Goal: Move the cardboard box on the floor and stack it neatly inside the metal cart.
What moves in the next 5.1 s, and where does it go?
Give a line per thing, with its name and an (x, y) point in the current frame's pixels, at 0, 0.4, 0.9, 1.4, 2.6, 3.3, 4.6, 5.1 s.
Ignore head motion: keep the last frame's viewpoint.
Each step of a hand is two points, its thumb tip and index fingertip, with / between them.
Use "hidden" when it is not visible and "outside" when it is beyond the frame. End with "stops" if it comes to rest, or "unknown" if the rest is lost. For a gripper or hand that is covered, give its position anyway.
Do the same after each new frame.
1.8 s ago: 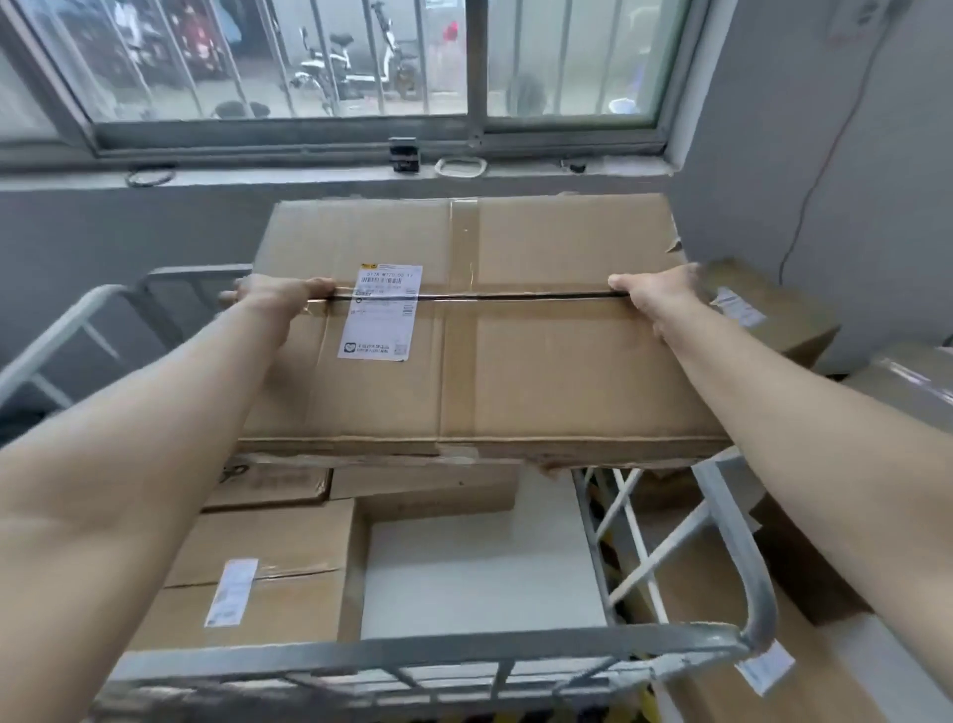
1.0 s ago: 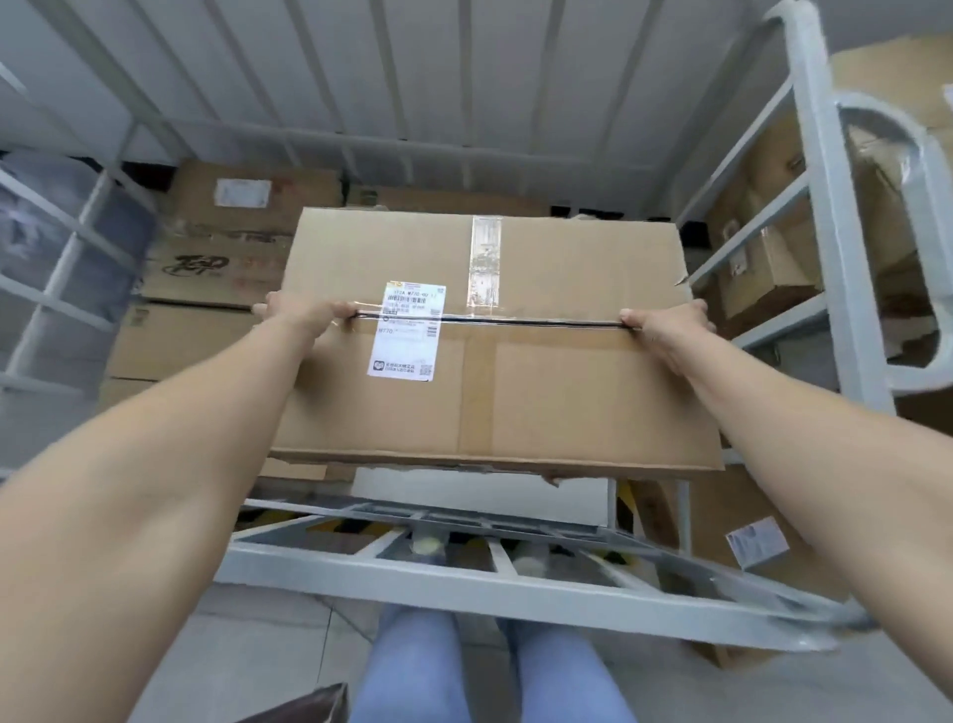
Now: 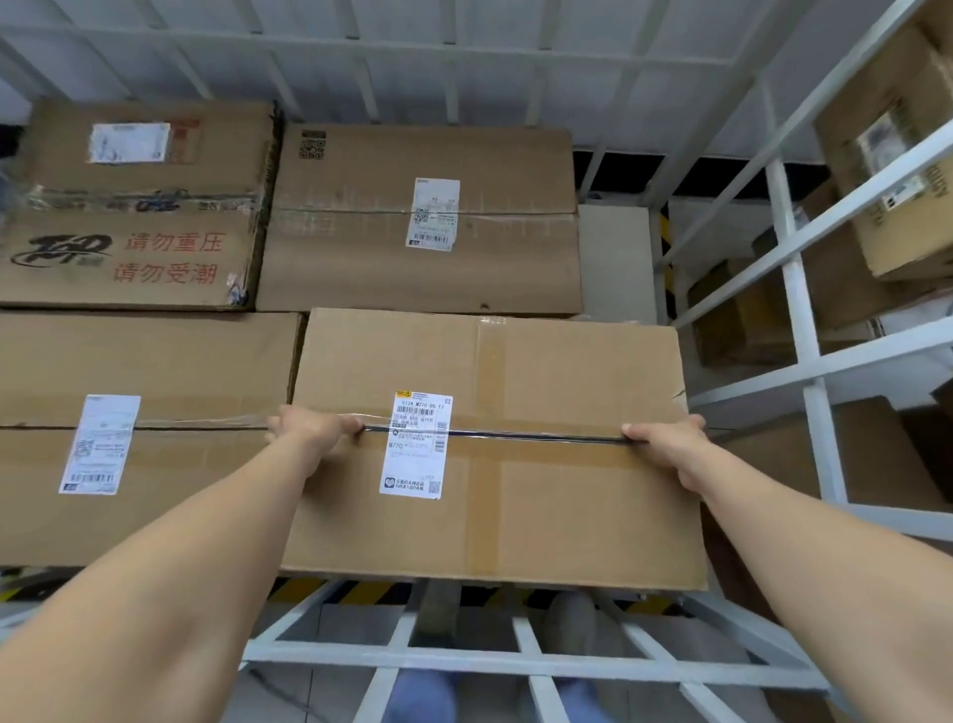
cardboard box with crossed tape and a dark seam: (494, 444) (478, 433) (511, 419) stops
left hand: (365, 418)/(297, 421) (381, 420)/(338, 412) (460, 241)/(437, 186) unknown
right hand: (621, 427)/(681, 424) (582, 416)/(631, 406) (569, 250)/(597, 216) unknown

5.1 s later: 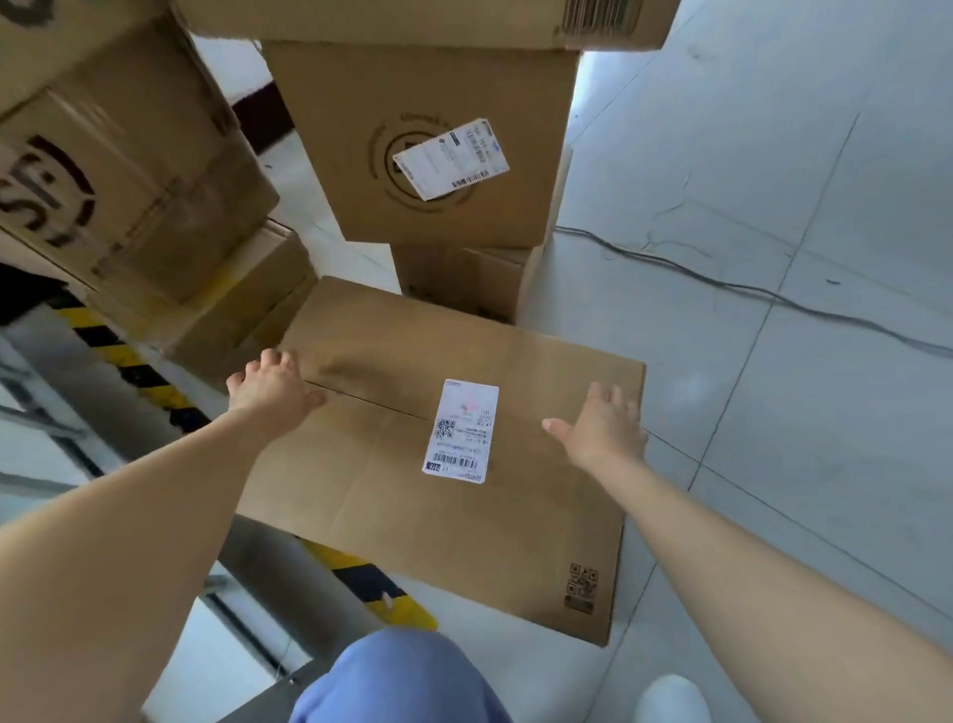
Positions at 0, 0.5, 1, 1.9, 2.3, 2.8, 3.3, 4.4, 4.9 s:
wide cardboard box with a corner QR code: (439, 444) (447, 446) (527, 433) hidden hidden hidden hidden hidden hidden
left hand: (329, 389)/(291, 355) (337, 376)/(260, 359) (407, 358)/(314, 351) unknown
right hand: (548, 416)/(599, 383) (546, 425)/(646, 410) (637, 399)/(750, 393) unknown

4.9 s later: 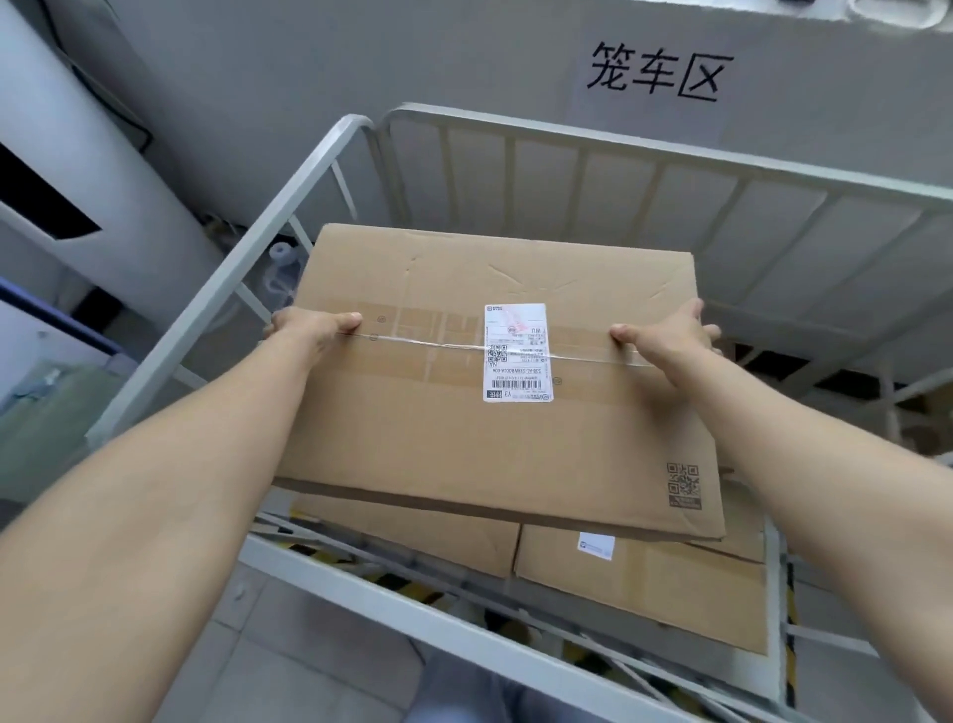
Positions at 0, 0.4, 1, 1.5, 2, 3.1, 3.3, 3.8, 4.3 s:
wide cardboard box with a corner QR code: (499, 365) (447, 422) (417, 439) (407, 442) (402, 448) (402, 448) (402, 448) hidden hidden
left hand: (363, 311)/(284, 324) (339, 380)/(279, 382) (335, 392)/(289, 388) (328, 411)/(288, 405) (366, 380)/(347, 358) outside unknown
right hand: (615, 325)/(691, 311) (545, 392)/(619, 376) (504, 432)/(555, 426) (489, 443)/(549, 427) (482, 411)/(517, 398) unknown

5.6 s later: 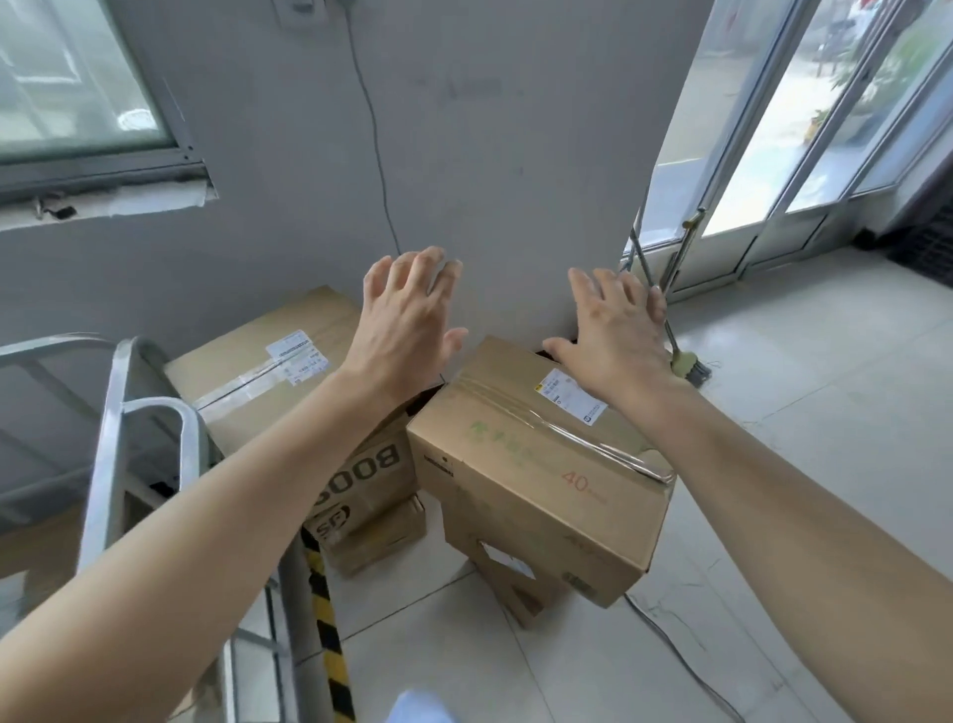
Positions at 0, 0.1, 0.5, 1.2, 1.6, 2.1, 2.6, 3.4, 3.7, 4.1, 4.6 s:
cardboard box with green lettering and a red 40: (543, 462) (543, 462) (543, 462) (547, 443) (558, 443) (629, 398) (622, 310) outside outside outside outside
left hand: (459, 330)/(448, 265) (485, 342)/(476, 283) (501, 377)/(494, 345) (492, 395)/(456, 362) (506, 387)/(461, 367) (557, 331)/(489, 312) (505, 233)/(399, 220) unknown
right hand: (543, 336)/(573, 270) (573, 353)/(602, 297) (623, 415)/(654, 397) (623, 458)/(685, 473) (642, 445)/(694, 482) (756, 398)/(822, 436) (789, 279)/(869, 302) outside/(124, 126) outside outside outside

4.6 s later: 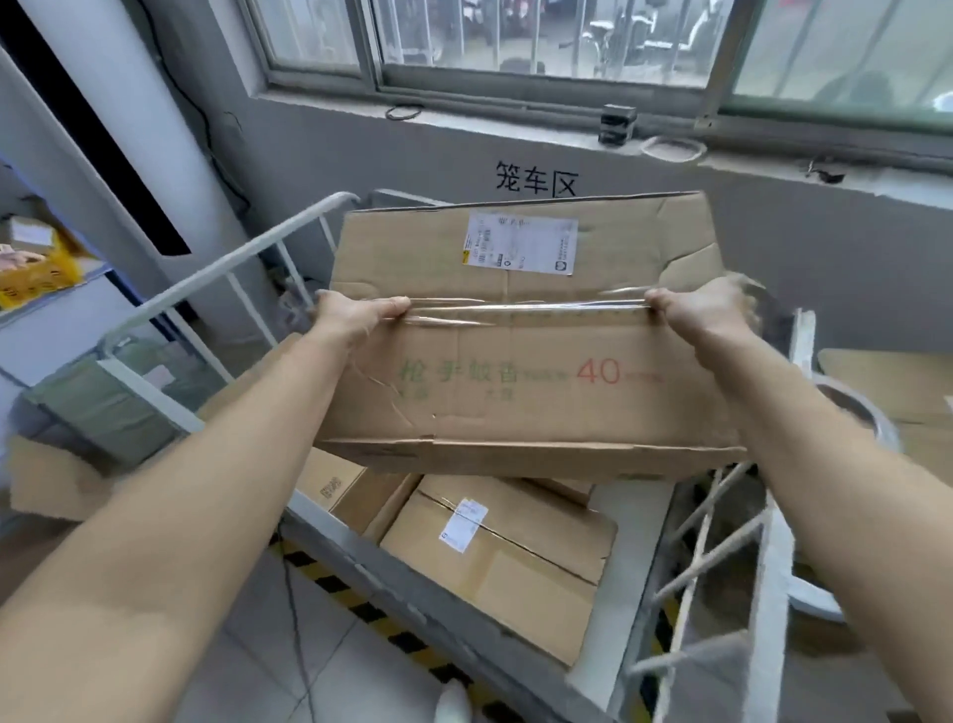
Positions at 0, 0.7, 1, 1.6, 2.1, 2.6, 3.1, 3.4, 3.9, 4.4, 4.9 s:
cardboard box with green lettering and a red 40: (529, 331) (512, 451) (484, 473) (469, 499) (481, 511) (488, 525) (495, 503) stops
left hand: (414, 290)/(340, 301) (429, 411)/(401, 403) (416, 433)/(400, 425) (410, 464)/(393, 447) (418, 473)/(413, 465) (432, 479)/(419, 469) (438, 442)/(434, 422) (531, 360)/(544, 331) outside outside outside
right hand: (637, 279)/(707, 296) (602, 444)/(663, 460) (562, 478)/(610, 496) (532, 521)/(558, 536) (537, 502)/(562, 506) (556, 545)/(590, 560) (541, 493)/(556, 495) (575, 384)/(602, 366) outside unknown

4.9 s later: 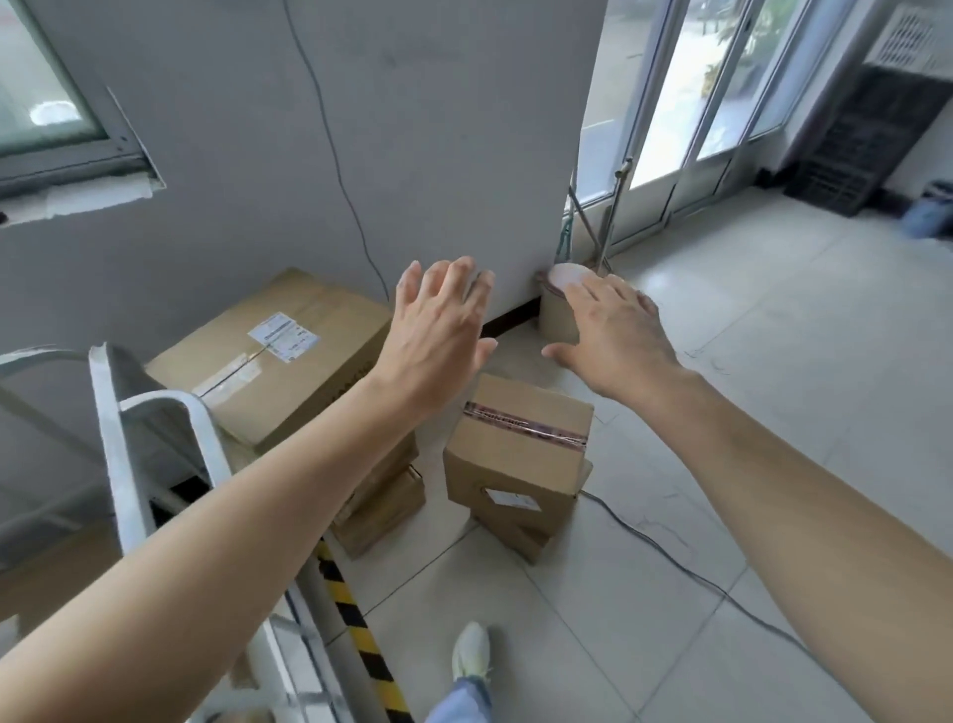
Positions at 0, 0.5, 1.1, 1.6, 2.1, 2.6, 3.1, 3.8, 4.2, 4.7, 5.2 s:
CHANDO cardboard box: (276, 358) (276, 358) (276, 358) (276, 358) (287, 352) (301, 305) (307, 206) outside outside outside outside
left hand: (489, 337)/(482, 269) (431, 268)/(418, 226) (270, 341)/(228, 336) (236, 366)/(178, 373) (243, 363)/(168, 401) (255, 312)/(193, 348) (239, 209)/(148, 249) unknown
right hand: (541, 343)/(565, 298) (468, 269)/(483, 243) (350, 287)/(350, 263) (318, 311)/(330, 284) (310, 308)/(338, 281) (323, 263)/(358, 237) (344, 160)/(387, 133) outside outside outside outside

